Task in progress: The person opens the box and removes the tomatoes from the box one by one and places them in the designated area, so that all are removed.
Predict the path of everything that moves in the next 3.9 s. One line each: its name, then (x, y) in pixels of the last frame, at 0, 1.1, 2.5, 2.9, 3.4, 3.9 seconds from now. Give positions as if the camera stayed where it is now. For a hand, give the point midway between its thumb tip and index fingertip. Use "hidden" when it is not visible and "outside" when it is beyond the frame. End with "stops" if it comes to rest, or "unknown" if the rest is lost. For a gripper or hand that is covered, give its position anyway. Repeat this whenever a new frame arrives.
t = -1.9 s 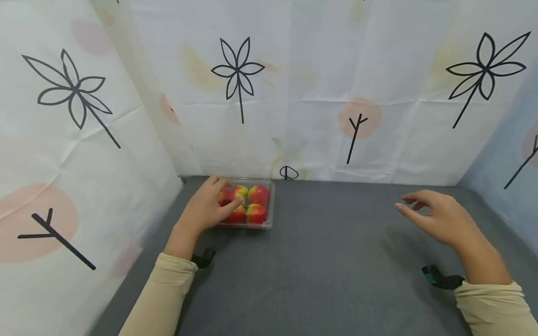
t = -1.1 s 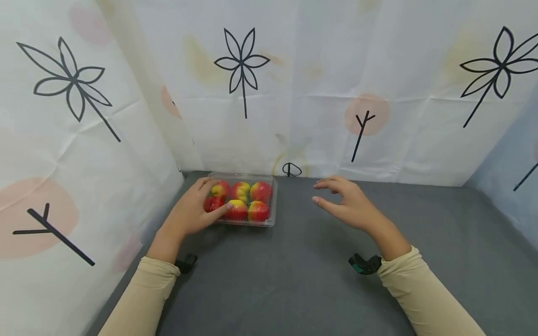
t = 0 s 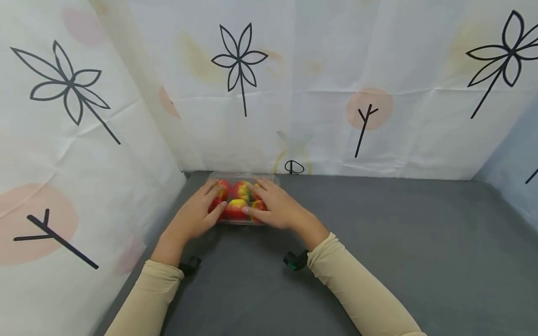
clear plastic clamshell box: (241, 200) (244, 199) (306, 205) (315, 205) stops
red and yellow tomato: hidden (267, 191) (329, 196) (337, 195) (336, 197) (335, 199)
left hand: (223, 196) (231, 199) (299, 205) (309, 205) (308, 210) (286, 195)

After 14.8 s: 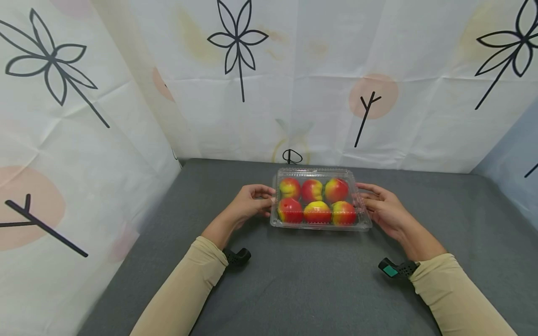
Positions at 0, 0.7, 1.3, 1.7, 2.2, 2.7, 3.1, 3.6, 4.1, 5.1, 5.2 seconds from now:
left hand: (274, 199) (272, 193) (278, 204) (276, 205) (276, 205) (276, 206) (276, 208) (276, 211) (276, 214) stops

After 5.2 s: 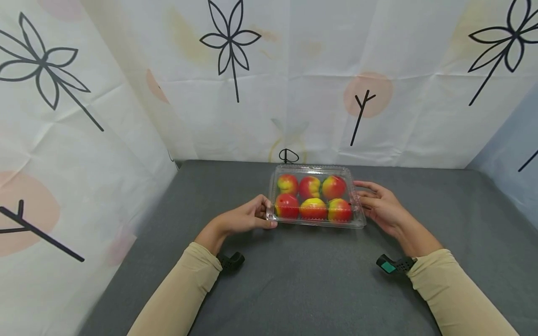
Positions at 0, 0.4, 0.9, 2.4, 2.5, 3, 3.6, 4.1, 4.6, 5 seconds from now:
clear plastic clamshell box: (314, 198) (314, 198) (314, 198) (310, 206) (310, 207) (310, 215) (310, 229) stops
red and yellow tomato: (334, 188) (334, 188) (333, 188) (332, 196) (332, 196) (334, 204) (336, 217) stops
left hand: (271, 218) (271, 219) (272, 220) (258, 229) (262, 224) (272, 206) (280, 223) stops
right hand: (354, 189) (354, 190) (354, 190) (352, 196) (353, 196) (352, 201) (356, 215) (355, 213) (348, 205) (345, 205)

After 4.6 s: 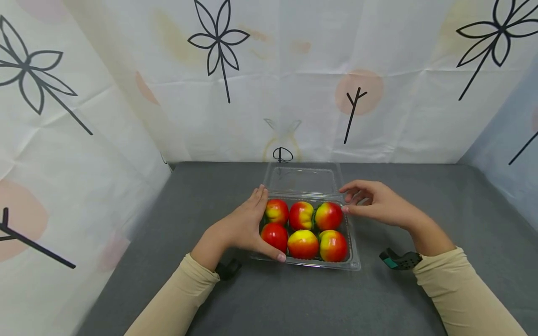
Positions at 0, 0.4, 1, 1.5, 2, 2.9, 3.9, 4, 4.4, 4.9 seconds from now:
red and yellow tomato: (329, 216) (329, 216) (329, 216) (329, 216) (329, 216) (329, 216) (341, 200) (344, 197) (359, 188) (375, 184)
right hand: (342, 203) (338, 203) (334, 206) (331, 207) (328, 210) (327, 214) (344, 196) (349, 192) (366, 183) (381, 178)

